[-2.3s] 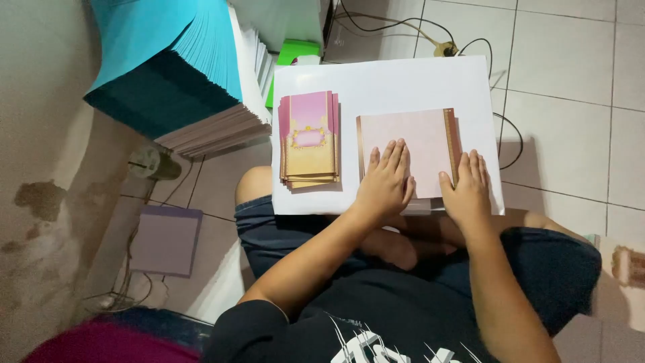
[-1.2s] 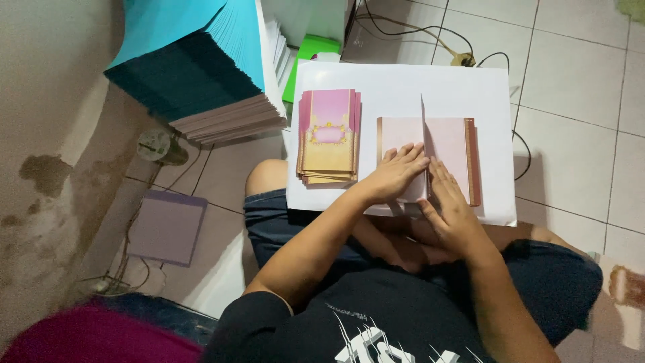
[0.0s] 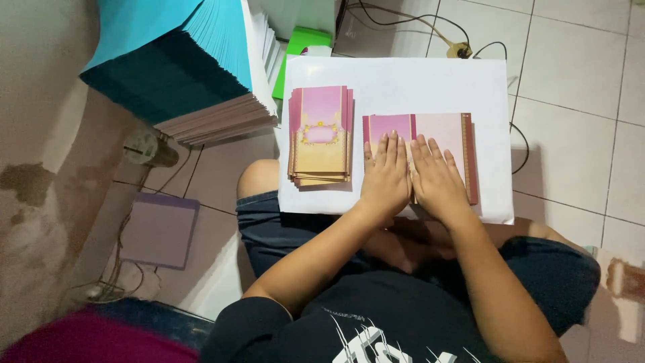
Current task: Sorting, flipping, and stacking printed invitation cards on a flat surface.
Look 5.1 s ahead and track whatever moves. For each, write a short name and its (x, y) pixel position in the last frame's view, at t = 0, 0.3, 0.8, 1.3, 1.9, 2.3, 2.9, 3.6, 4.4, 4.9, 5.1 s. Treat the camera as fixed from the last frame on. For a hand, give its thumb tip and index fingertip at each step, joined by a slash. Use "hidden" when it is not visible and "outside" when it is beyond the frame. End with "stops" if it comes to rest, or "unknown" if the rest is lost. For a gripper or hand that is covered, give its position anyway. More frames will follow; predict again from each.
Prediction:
pink and gold invitation card: (391, 157) (392, 158) (394, 159) (392, 159) (377, 132) (321, 131) stops
pink and gold invitation card: (444, 136) (444, 136) (444, 136) (444, 136) (444, 136) (444, 136) (444, 136) (410, 169) (410, 161) (414, 158) (407, 153)
left hand: (407, 169)/(403, 140) (404, 168)/(400, 140) (405, 170)/(401, 142) (405, 170)/(400, 142) (385, 176)/(397, 154) (378, 183)/(364, 145) (424, 177)/(422, 147) (418, 178)/(420, 148) (410, 156)/(420, 151) (411, 158)/(418, 164) (401, 157)/(404, 136)
right hand: (416, 174)/(412, 143) (414, 151)/(410, 122) (416, 169)/(412, 139) (446, 168)/(465, 142) (452, 167)/(474, 142) (450, 167)/(473, 142) (456, 165)/(479, 146) (446, 176)/(472, 145) (426, 185)/(420, 163) (470, 195)/(465, 147) (433, 182)/(430, 155)

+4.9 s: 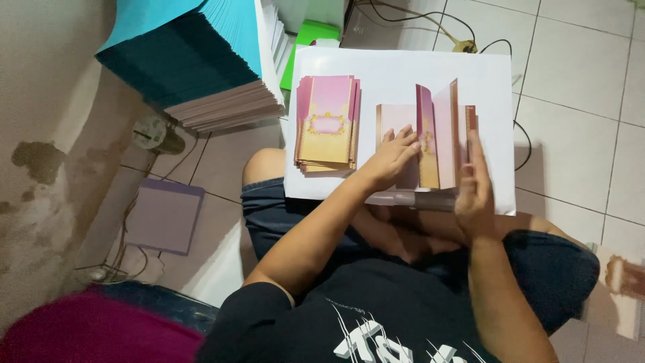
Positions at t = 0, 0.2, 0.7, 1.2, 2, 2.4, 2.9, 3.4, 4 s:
pink and gold invitation card: (420, 142) (413, 139) (400, 143) (398, 145) (400, 148) (399, 145) (396, 131) (323, 117) (323, 117)
left hand: (417, 147)/(423, 154) (406, 146)/(409, 127) (418, 148)/(413, 123) (411, 157)/(409, 126) (416, 156)/(412, 127) (435, 150)/(423, 123) (410, 183)/(406, 151) (399, 157)/(394, 127) (431, 169)/(428, 134)
right hand: (475, 176)/(471, 131) (438, 168)/(436, 141) (420, 178)/(422, 149) (414, 134)/(419, 107) (418, 130)/(422, 104) (448, 149)/(469, 125) (449, 149)/(470, 125) (450, 149)/(471, 125) (470, 155)/(484, 145)

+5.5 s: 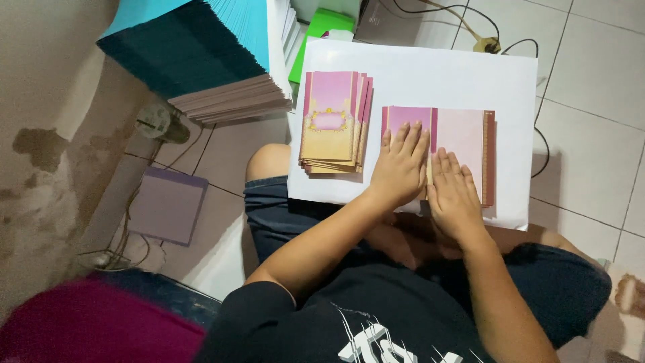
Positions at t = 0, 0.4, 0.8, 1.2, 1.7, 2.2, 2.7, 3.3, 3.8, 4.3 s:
pink and gold invitation card: (409, 151) (409, 152) (408, 151) (410, 148) (409, 149) (410, 152) (409, 152) (347, 99) (329, 118) (329, 118)
left hand: (423, 163)/(428, 132) (424, 162)/(427, 132) (423, 163)/(425, 132) (418, 160)/(421, 128) (420, 158)/(421, 128) (420, 159)/(421, 129) (443, 192)/(441, 157) (365, 139)/(377, 119) (392, 158)/(398, 133) (439, 184)/(440, 145)
right hand: (429, 187)/(433, 155) (429, 160)/(431, 131) (427, 158)/(430, 128) (426, 174)/(430, 143) (424, 151)/(434, 122) (426, 141)/(435, 111) (445, 172)/(455, 144) (447, 172)/(457, 144) (446, 172)/(455, 145) (468, 177)/(501, 157)

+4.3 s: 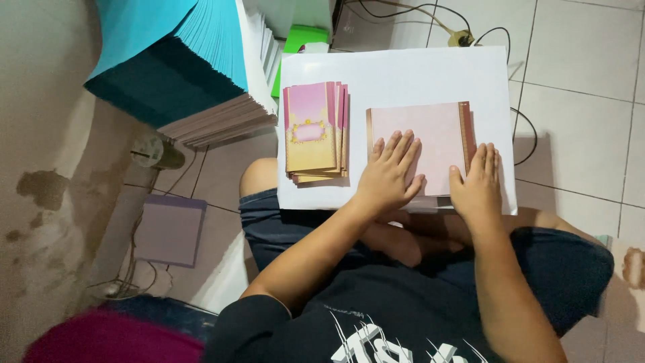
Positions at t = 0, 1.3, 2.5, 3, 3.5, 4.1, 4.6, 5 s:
pink and gold invitation card: (417, 149) (398, 145) (389, 150) (390, 151) (390, 151) (363, 132) (313, 129) (313, 129)
left hand: (423, 179)/(418, 142) (378, 152)/(392, 129) (404, 158)/(398, 130) (402, 158)/(399, 129) (402, 158)/(399, 130) (346, 171)/(360, 145) (374, 165)/(364, 134) (422, 177)/(420, 141)
right hand: (451, 169)/(481, 147) (410, 186)/(409, 156) (411, 168)/(414, 139) (412, 179)/(415, 148) (415, 137)/(410, 113) (431, 151)/(434, 125) (427, 151)/(435, 126) (451, 161)/(475, 140)

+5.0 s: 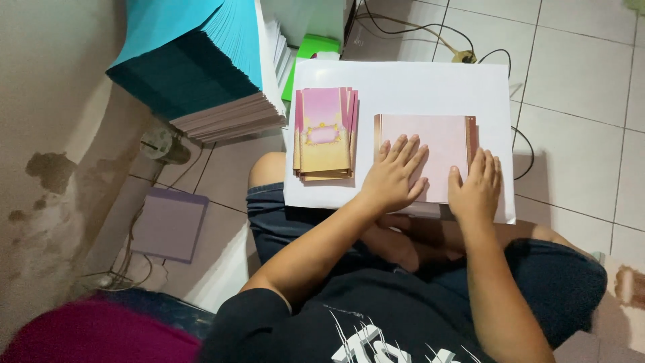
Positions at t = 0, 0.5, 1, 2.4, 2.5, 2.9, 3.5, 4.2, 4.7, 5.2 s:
pink and gold invitation card: (423, 158) (426, 153) (403, 153) (397, 159) (397, 159) (397, 160) (320, 128) stops
left hand: (427, 182)/(426, 148) (422, 180)/(422, 146) (376, 151)/(374, 120) (408, 166)/(407, 136) (408, 164)/(406, 135) (423, 214)/(429, 171) (348, 162)/(348, 137) (427, 180)/(427, 148) stops
right hand: (454, 170)/(478, 150) (445, 174)/(454, 144) (418, 188)/(420, 161) (414, 147)/(418, 121) (412, 145)/(416, 118) (433, 163)/(442, 138) (435, 162)/(440, 139) (456, 166)/(487, 154) (459, 168)/(480, 162) (457, 167)/(477, 161)

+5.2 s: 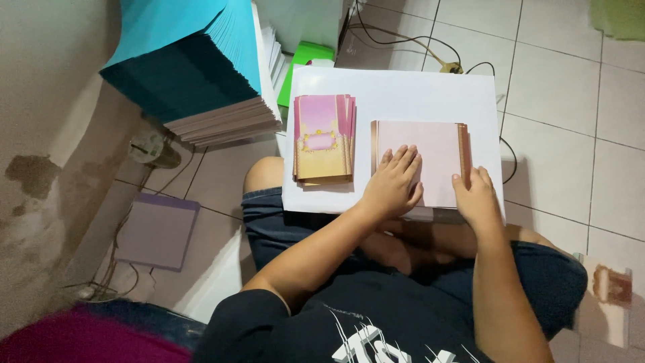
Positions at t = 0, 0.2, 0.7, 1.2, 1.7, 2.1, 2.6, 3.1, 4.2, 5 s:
pink and gold invitation card: (419, 164) (420, 163) (423, 156) (417, 154) (396, 161) (395, 163) (393, 164) (395, 165) (329, 133) (329, 133)
pink and gold invitation card: hidden hidden (450, 151) (446, 142) (446, 142) (446, 142) (446, 142) (446, 142) (446, 142) (435, 155)
left hand: (420, 186)/(421, 157) (430, 172)/(422, 161) (431, 164)/(424, 162) (416, 167)/(417, 146) (408, 162)/(408, 137) (404, 167)/(402, 140) (405, 167)/(401, 142) (403, 168)/(400, 143) (384, 175)/(380, 142) (422, 188)/(422, 159)
right hand: (452, 174)/(470, 168) (467, 169)/(464, 158) (462, 177)/(446, 156) (450, 179)/(456, 153) (414, 188)/(416, 160) (410, 151)/(412, 126) (410, 165)/(413, 138) (430, 179)/(430, 160) (440, 174)/(446, 151) (441, 182)/(428, 160)

